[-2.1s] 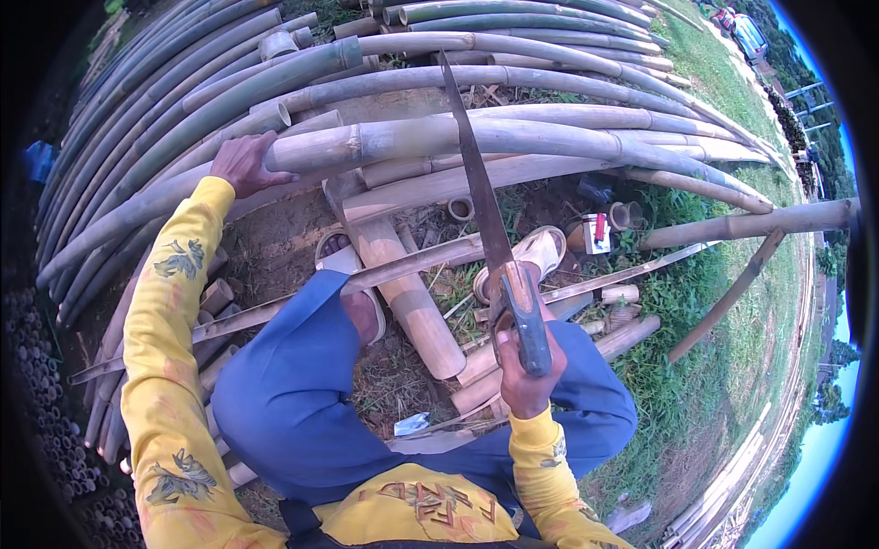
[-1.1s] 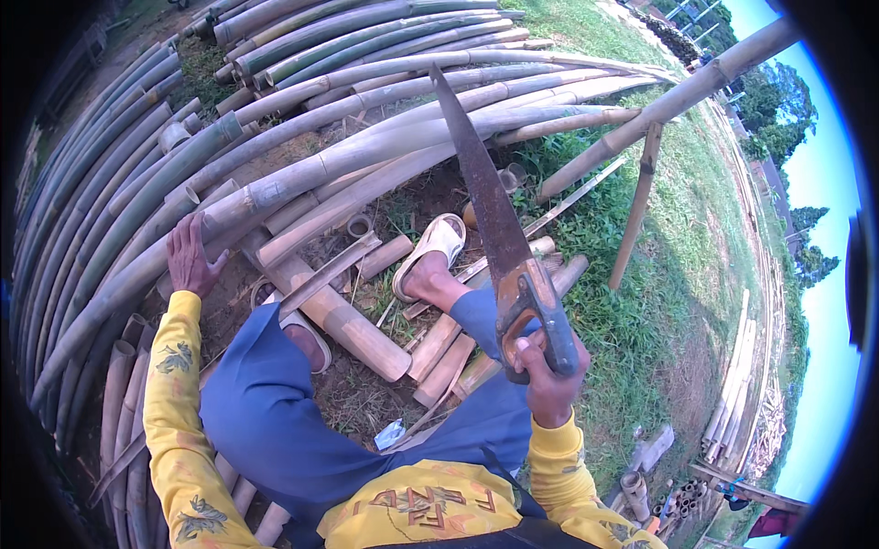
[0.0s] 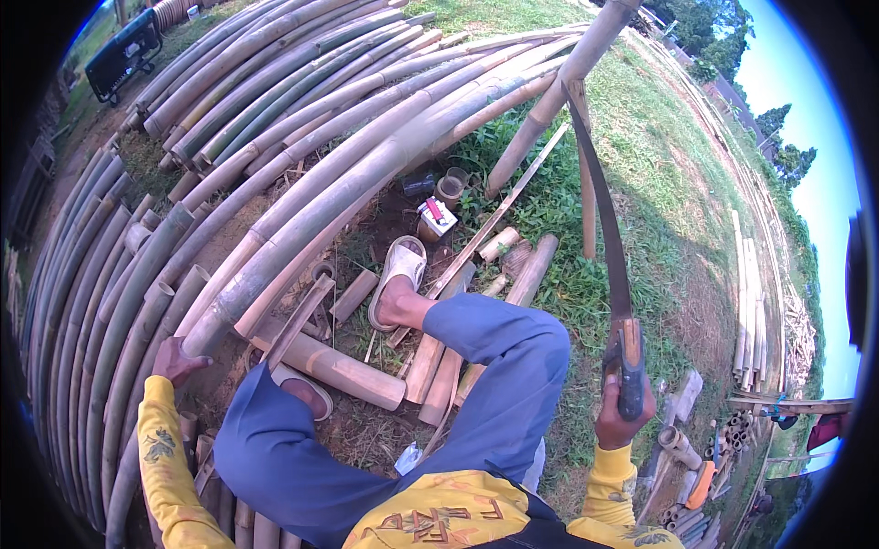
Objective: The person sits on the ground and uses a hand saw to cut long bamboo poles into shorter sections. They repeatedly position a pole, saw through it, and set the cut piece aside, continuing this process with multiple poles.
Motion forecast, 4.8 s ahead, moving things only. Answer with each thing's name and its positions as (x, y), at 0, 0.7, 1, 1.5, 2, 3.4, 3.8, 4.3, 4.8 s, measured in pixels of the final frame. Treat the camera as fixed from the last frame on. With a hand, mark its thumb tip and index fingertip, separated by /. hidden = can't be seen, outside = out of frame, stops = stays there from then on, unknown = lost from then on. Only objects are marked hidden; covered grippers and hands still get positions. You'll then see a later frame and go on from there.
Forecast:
hand saw: (617, 281) (498, 255) (347, 270) (358, 297) (367, 312) (330, 269) (316, 265) (316, 268) (312, 276)
long grey bamboo pole: (309, 222) (281, 257) (277, 260) (273, 265) (272, 269) (237, 298) (237, 298) (237, 298) (262, 270)
long split bamboo strip: (276, 351) (276, 351) (276, 351) (276, 351) (276, 351) (205, 453) (216, 471) (256, 519) (264, 382)
left hand: (207, 364)/(186, 336) (214, 364)/(190, 343) (211, 365)/(187, 345) (211, 363)/(187, 348) (214, 366)/(189, 350) (238, 356)/(217, 338) (260, 412)/(244, 418) (272, 459)/(260, 468) (217, 351)/(185, 325)
right hand: (612, 378)/(619, 375) (535, 353)/(540, 350) (413, 332)/(418, 328) (424, 358)/(423, 348) (432, 375)/(426, 361) (395, 317)/(399, 318) (388, 308)/(392, 307) (380, 315)/(382, 312) (373, 329)/(377, 324)

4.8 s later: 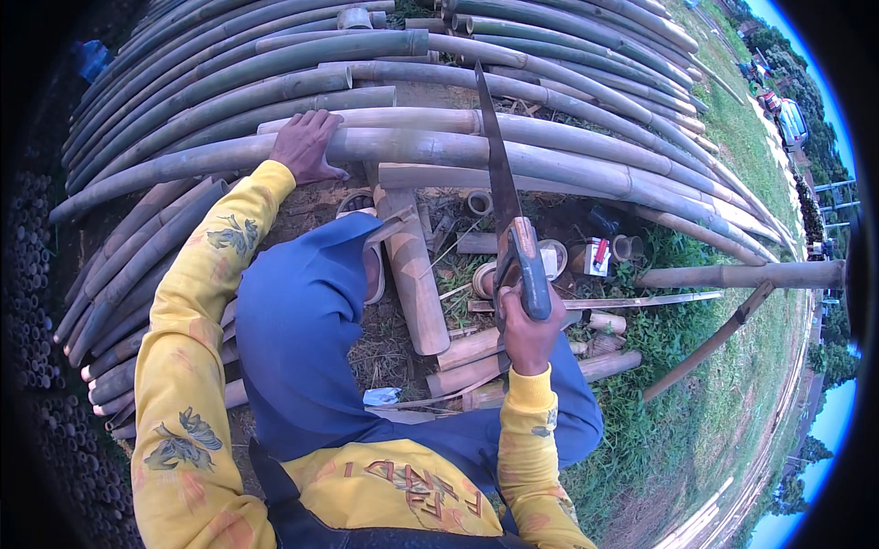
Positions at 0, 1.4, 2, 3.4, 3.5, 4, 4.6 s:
hand saw: (505, 203) (513, 300) (516, 174) (513, 200) (504, 292) (501, 290) (507, 198)
left hand: (343, 165)/(340, 119) (319, 155)/(325, 124) (325, 164)/(333, 128) (316, 161)/(323, 123) (310, 155)/(316, 116) (306, 156)/(314, 120) (318, 154)/(324, 117)
right hand: (504, 292)/(512, 292) (507, 394)/(516, 386) (504, 274)/(511, 275) (498, 316)/(505, 311) (495, 393)/(508, 371) (494, 377)/(506, 360) (492, 307)/(502, 302)

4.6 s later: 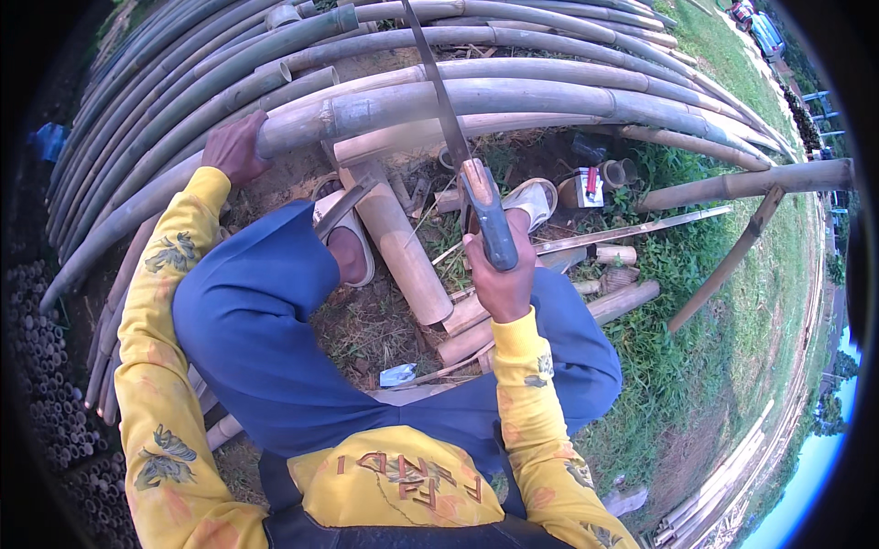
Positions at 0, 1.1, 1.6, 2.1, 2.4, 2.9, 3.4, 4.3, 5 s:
hand saw: (456, 144) (460, 196) (446, 212) (455, 215) (455, 214) (468, 150) (450, 111) (438, 154) (438, 179)
long grey bamboo pole: (404, 103) (406, 111) (422, 123) (397, 141) (399, 140) (398, 104) (399, 78) (401, 99) (400, 100)
left hand: (267, 158)/(262, 121) (267, 171)/(265, 132) (282, 188)/(270, 157) (295, 201)/(281, 171) (295, 199)/(283, 170) (260, 167)/(265, 126) (260, 128)/(265, 91) (272, 145)/(265, 112) (273, 145)/(268, 108)
right hand: (469, 262)/(479, 254) (465, 292)/(476, 278) (452, 301)/(461, 291) (468, 303)/(481, 305) (466, 305)/(475, 305) (474, 255)/(485, 250) (458, 201)/(464, 203) (442, 248)/(449, 248) (439, 270)/(444, 273)

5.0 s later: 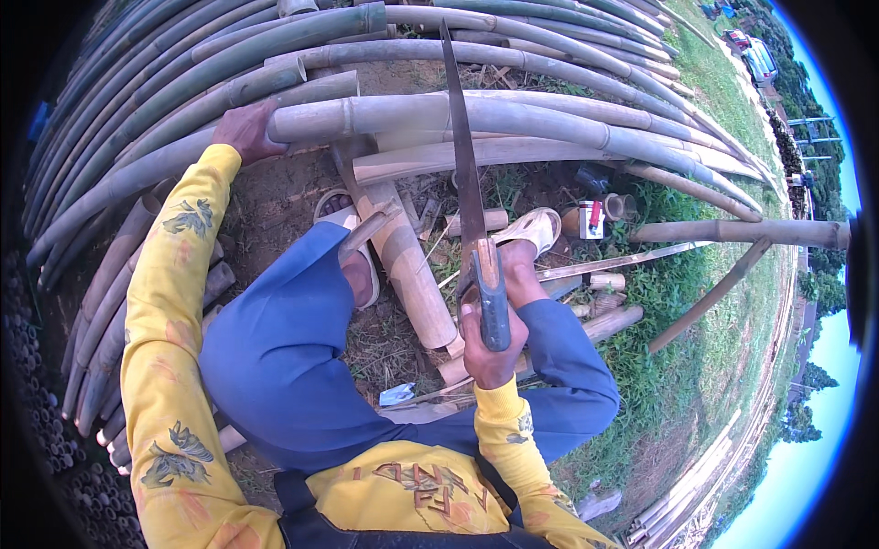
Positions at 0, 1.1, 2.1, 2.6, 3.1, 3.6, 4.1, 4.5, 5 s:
hand saw: (471, 213) (468, 255) (470, 198) (474, 112) (465, 137) (466, 136) (461, 164) (461, 147) (459, 201)
right hand: (467, 307)/(472, 310) (465, 362)/(474, 339) (470, 297)/(475, 298) (472, 193)/(480, 206) (460, 226)/(469, 232) (459, 228)/(466, 236) (453, 257)/(458, 262) (449, 237)/(457, 242) (454, 298)/(460, 293)

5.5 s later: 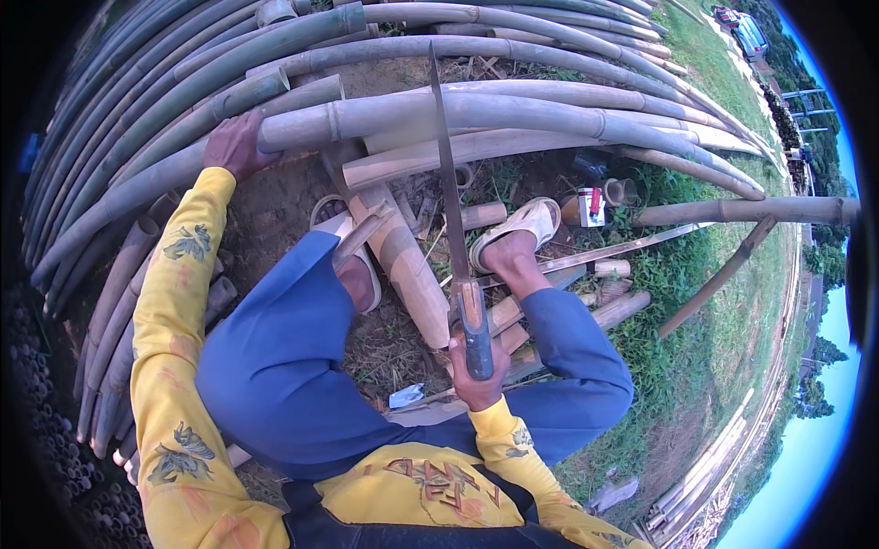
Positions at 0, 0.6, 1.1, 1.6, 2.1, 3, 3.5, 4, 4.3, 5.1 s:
hand saw: (456, 240) (462, 181) (455, 135) (457, 128) (457, 124) (453, 143) (453, 143) (452, 163) (454, 185) (504, 342)
right hand: (451, 340)/(462, 310) (462, 281)/(467, 273) (453, 227)/(460, 233) (454, 213)/(462, 223) (455, 206)/(464, 216) (451, 224)/(459, 230) (446, 227)/(454, 234) (443, 250)/(451, 254) (455, 277)/(461, 273) (510, 455)/(518, 444)

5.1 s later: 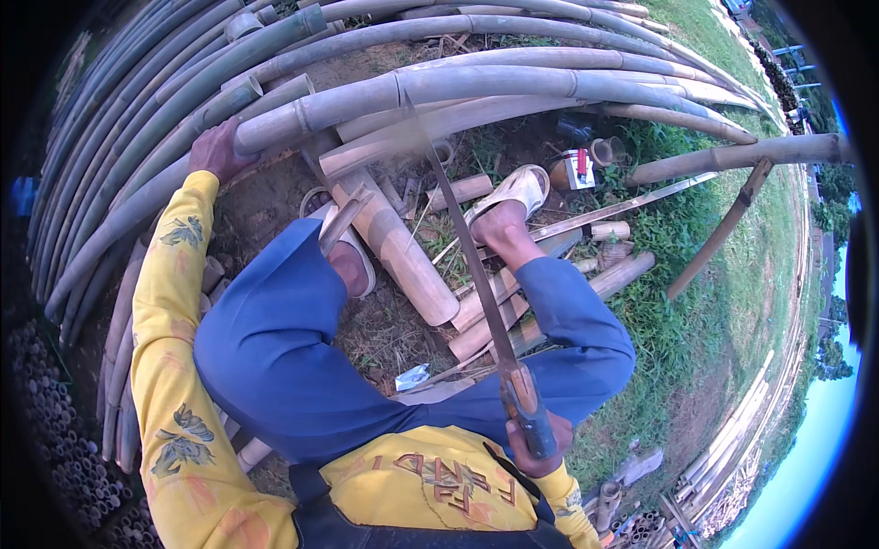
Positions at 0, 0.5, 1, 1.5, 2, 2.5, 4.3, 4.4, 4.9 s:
hand saw: (492, 309) (524, 268) (497, 213) (502, 203) (502, 201) (526, 204) (439, 147) (441, 149) (444, 169)
long grey bamboo pole: (378, 93) (379, 95) (380, 97) (378, 96) (377, 113) (379, 111) (377, 103) stops
left hand: (253, 154)/(237, 121) (207, 131)/(170, 143) (259, 164)/(249, 125) (250, 157)/(229, 129) (254, 186)/(241, 152) (247, 189)/(242, 153) (259, 160)/(242, 124) stops
right hand: (509, 427)/(516, 415) (539, 400)/(545, 390) (510, 338)/(516, 325) (507, 332)/(514, 316) (509, 324)/(516, 325) (530, 334)/(535, 343) (456, 248)/(462, 241) (457, 250)/(462, 245) (455, 270)/(460, 259)

